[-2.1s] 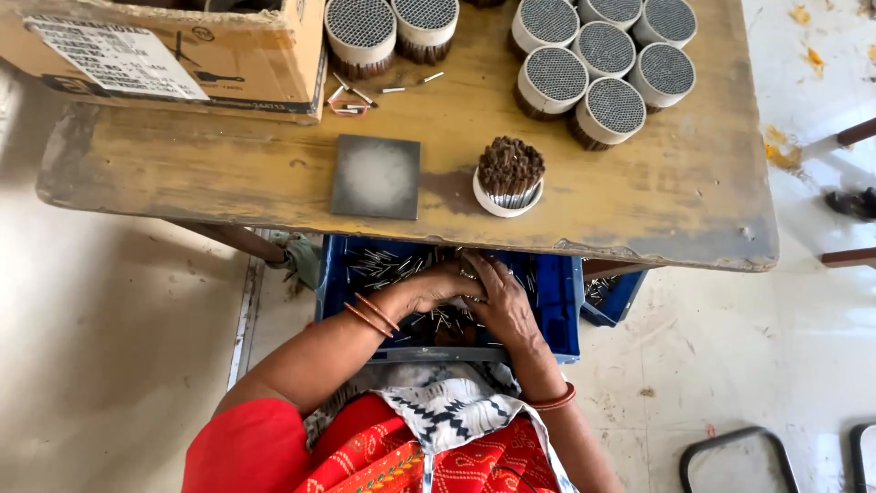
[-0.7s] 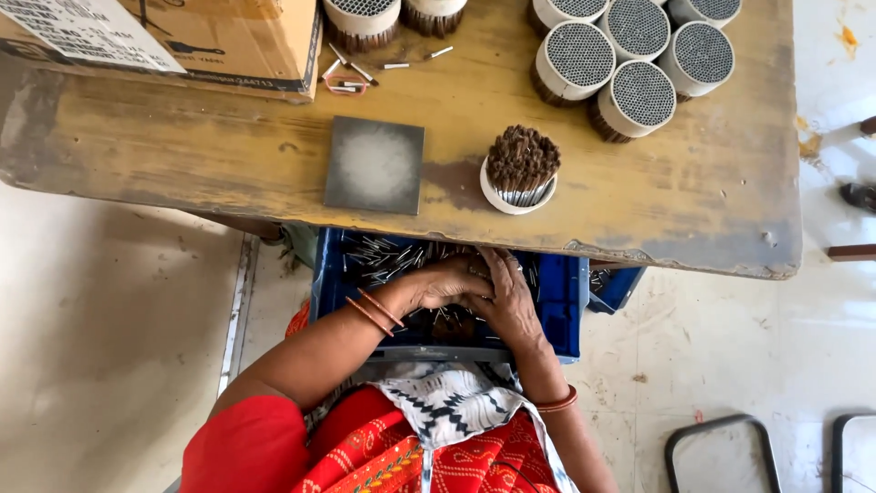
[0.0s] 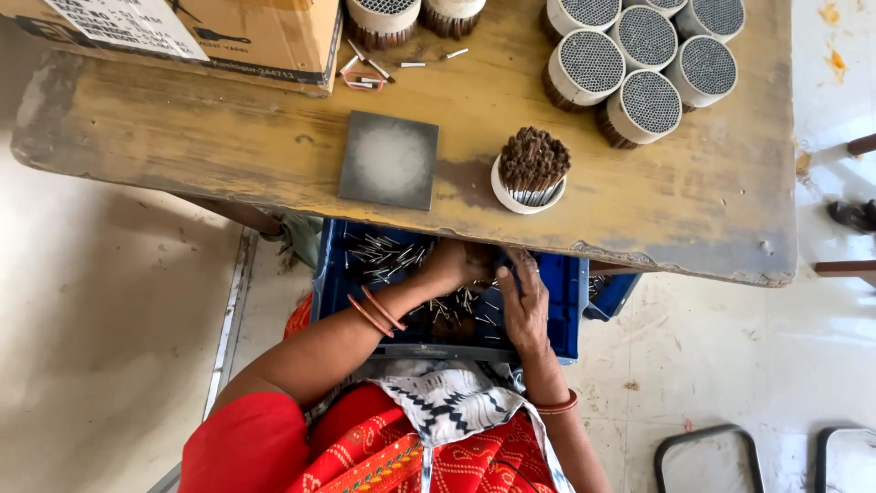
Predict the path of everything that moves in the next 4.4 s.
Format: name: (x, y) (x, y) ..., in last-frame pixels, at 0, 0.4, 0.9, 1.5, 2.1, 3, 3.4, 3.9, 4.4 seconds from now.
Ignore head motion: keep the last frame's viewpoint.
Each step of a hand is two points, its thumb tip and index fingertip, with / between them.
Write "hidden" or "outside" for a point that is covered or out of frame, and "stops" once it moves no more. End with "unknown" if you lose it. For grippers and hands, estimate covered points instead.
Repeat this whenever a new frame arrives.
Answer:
bunch of brown brush tips: (482, 266) (488, 270) (482, 268) (497, 259) (522, 215) (503, 128) (487, 127) (487, 134) (501, 158)
white cup filled with brown brush tips: (531, 171) (531, 171) (531, 171) (531, 171) (531, 171) (550, 148) (557, 157) stops
left hand: (494, 268)/(498, 249) (489, 283)/(503, 227) (491, 255)/(497, 243) (502, 291)/(516, 255) (531, 249)/(548, 181) (524, 135)/(525, 124) (515, 130)/(522, 122) (518, 144)/(532, 130) (527, 187)/(541, 158)
right hand: (499, 270)/(502, 243) (498, 259)/(500, 258) (481, 274)/(495, 251) (494, 304)/(516, 239) (545, 229)/(547, 197) (544, 172)/(544, 152) (523, 185)/(552, 91) (505, 211)/(523, 114) (494, 212)/(500, 120)

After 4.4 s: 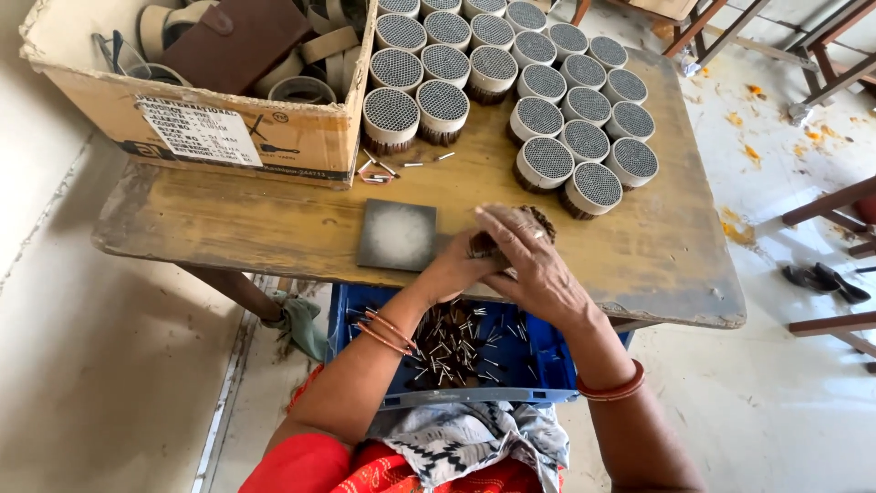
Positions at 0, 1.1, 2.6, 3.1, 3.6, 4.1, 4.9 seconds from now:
white cup filled with brown brush tips: (527, 233) (514, 240) (531, 251) (529, 257) (529, 251) (519, 253) (518, 248)
left hand: (506, 263)/(515, 240) (496, 226)/(494, 226) (494, 248)/(480, 204) (534, 307)/(527, 199) (525, 293)/(530, 201) (532, 289)/(519, 191) (443, 355)/(442, 352)
right hand: (482, 282)/(479, 212) (525, 258)/(522, 248) (467, 264)/(468, 238) (543, 278)/(534, 269) (539, 277)/(526, 270) (520, 265)/(549, 206) (486, 391)/(478, 392)

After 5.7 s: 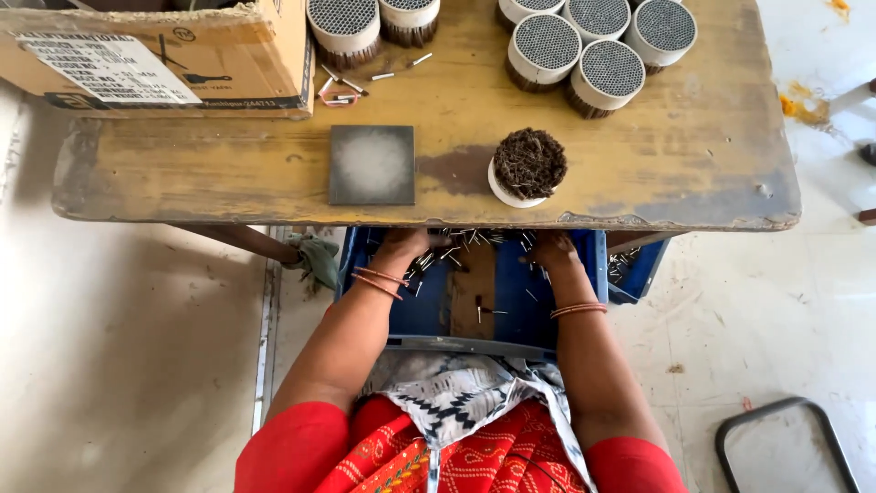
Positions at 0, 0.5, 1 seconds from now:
pile of loose brush tips with metal ferrules: (465, 241) (452, 253) (448, 266)
left hand: (452, 242)/(441, 203) (448, 261)/(440, 216) (425, 249)/(427, 220)
right hand: (520, 267)/(525, 227) (475, 243)/(474, 222) (464, 238)/(465, 219)

